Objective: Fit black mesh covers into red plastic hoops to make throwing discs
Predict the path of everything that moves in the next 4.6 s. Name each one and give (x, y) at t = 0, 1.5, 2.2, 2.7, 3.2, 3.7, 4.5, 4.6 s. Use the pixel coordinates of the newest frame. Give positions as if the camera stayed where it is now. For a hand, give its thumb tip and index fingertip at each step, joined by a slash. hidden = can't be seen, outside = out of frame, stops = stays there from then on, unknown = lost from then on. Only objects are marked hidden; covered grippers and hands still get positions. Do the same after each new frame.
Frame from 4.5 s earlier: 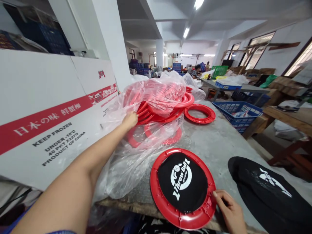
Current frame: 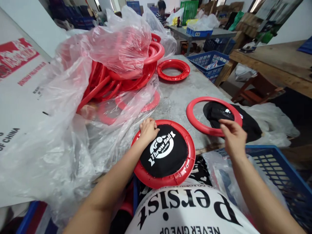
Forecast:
left hand: (158, 129)/(156, 129) (164, 126)/(164, 128) (164, 125)/(164, 127) (163, 125)/(164, 128) (162, 129)/(165, 125) (159, 129)/(163, 127) (158, 126)/(159, 128) (158, 126)/(158, 128)
right hand: (222, 125)/(221, 121) (169, 126)/(169, 128) (169, 126)/(170, 128) (170, 126)/(171, 128) (171, 124)/(168, 124) (163, 127)/(164, 128) stops

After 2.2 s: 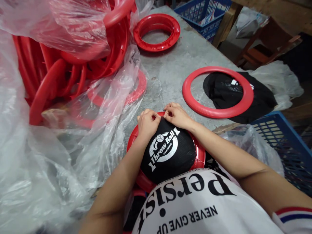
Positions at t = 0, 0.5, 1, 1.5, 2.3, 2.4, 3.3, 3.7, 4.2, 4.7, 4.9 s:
left hand: (157, 116)/(159, 119) (157, 117)/(158, 119) (156, 122)/(159, 116) (153, 123)/(157, 120) (151, 119)/(152, 121) (150, 119)/(152, 121) (141, 121)/(147, 120) (148, 125)/(148, 125) (144, 123)/(146, 124) stops
right hand: (165, 116)/(166, 118) (166, 116)/(167, 118) (166, 114)/(162, 113) (157, 118)/(158, 119) (158, 117)/(159, 119) (158, 117)/(159, 119) (158, 115)/(157, 116) (152, 121)/(149, 119) (151, 120)/(152, 122) stops

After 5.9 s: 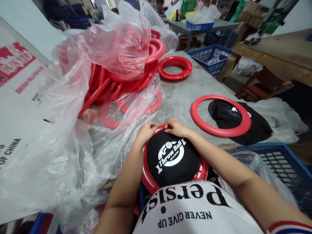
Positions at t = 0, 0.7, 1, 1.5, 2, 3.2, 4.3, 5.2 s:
red hoop with black Throw Ball cover: (174, 159) (180, 153) (180, 153) (180, 153) (180, 153) (181, 153) (181, 153) (185, 154)
left hand: (157, 128)/(159, 127) (170, 121)/(172, 124) (172, 124)/(173, 125) (171, 123)/(172, 125) (171, 122)/(172, 125) (167, 126)/(167, 127) (166, 125)/(168, 126) (168, 127)/(172, 126)
right hand: (166, 130)/(165, 129) (177, 122)/(176, 122) (177, 123)/(177, 125) (177, 123)/(177, 124) (178, 122)/(177, 124) (171, 124)/(171, 126) (171, 123)/(170, 124) (184, 121)/(180, 119)

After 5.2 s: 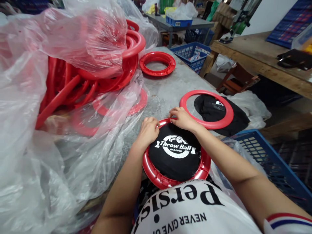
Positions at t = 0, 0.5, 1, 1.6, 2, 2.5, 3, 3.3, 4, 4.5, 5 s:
left hand: (156, 128)/(160, 127) (153, 127)/(159, 127) (161, 133)/(162, 132) (160, 130)/(161, 133) (156, 130)/(158, 131) (162, 128)/(161, 122) (158, 126)/(160, 126) (158, 126)/(161, 126) (158, 125)/(162, 125) (158, 128)/(160, 123) (154, 128)/(158, 119)
right hand: (171, 120)/(168, 119) (163, 126)/(164, 126) (165, 127)/(163, 124) (166, 127)/(164, 125) (165, 126)/(163, 124) (164, 124)/(164, 124) (164, 122)/(164, 124) (164, 122)/(164, 123) (164, 121)/(164, 123) (162, 125)/(159, 126) (158, 126)/(159, 127)

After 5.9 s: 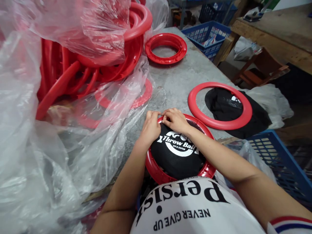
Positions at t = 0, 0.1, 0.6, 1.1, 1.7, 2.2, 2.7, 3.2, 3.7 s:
left hand: (156, 123)/(161, 114) (156, 123)/(161, 114) (155, 121)/(161, 115) (162, 123)/(165, 121) (166, 122)/(168, 122) (166, 120)/(167, 122) (164, 119)/(166, 122) (155, 122)/(161, 122) (162, 125)/(162, 126)
right hand: (163, 120)/(164, 122) (163, 121)/(164, 122) (165, 124)/(164, 121) (179, 119)/(181, 118) (170, 120)/(171, 121) (170, 118)/(171, 120) (170, 118)/(170, 119) (172, 114)/(169, 115) (164, 121)/(165, 123)

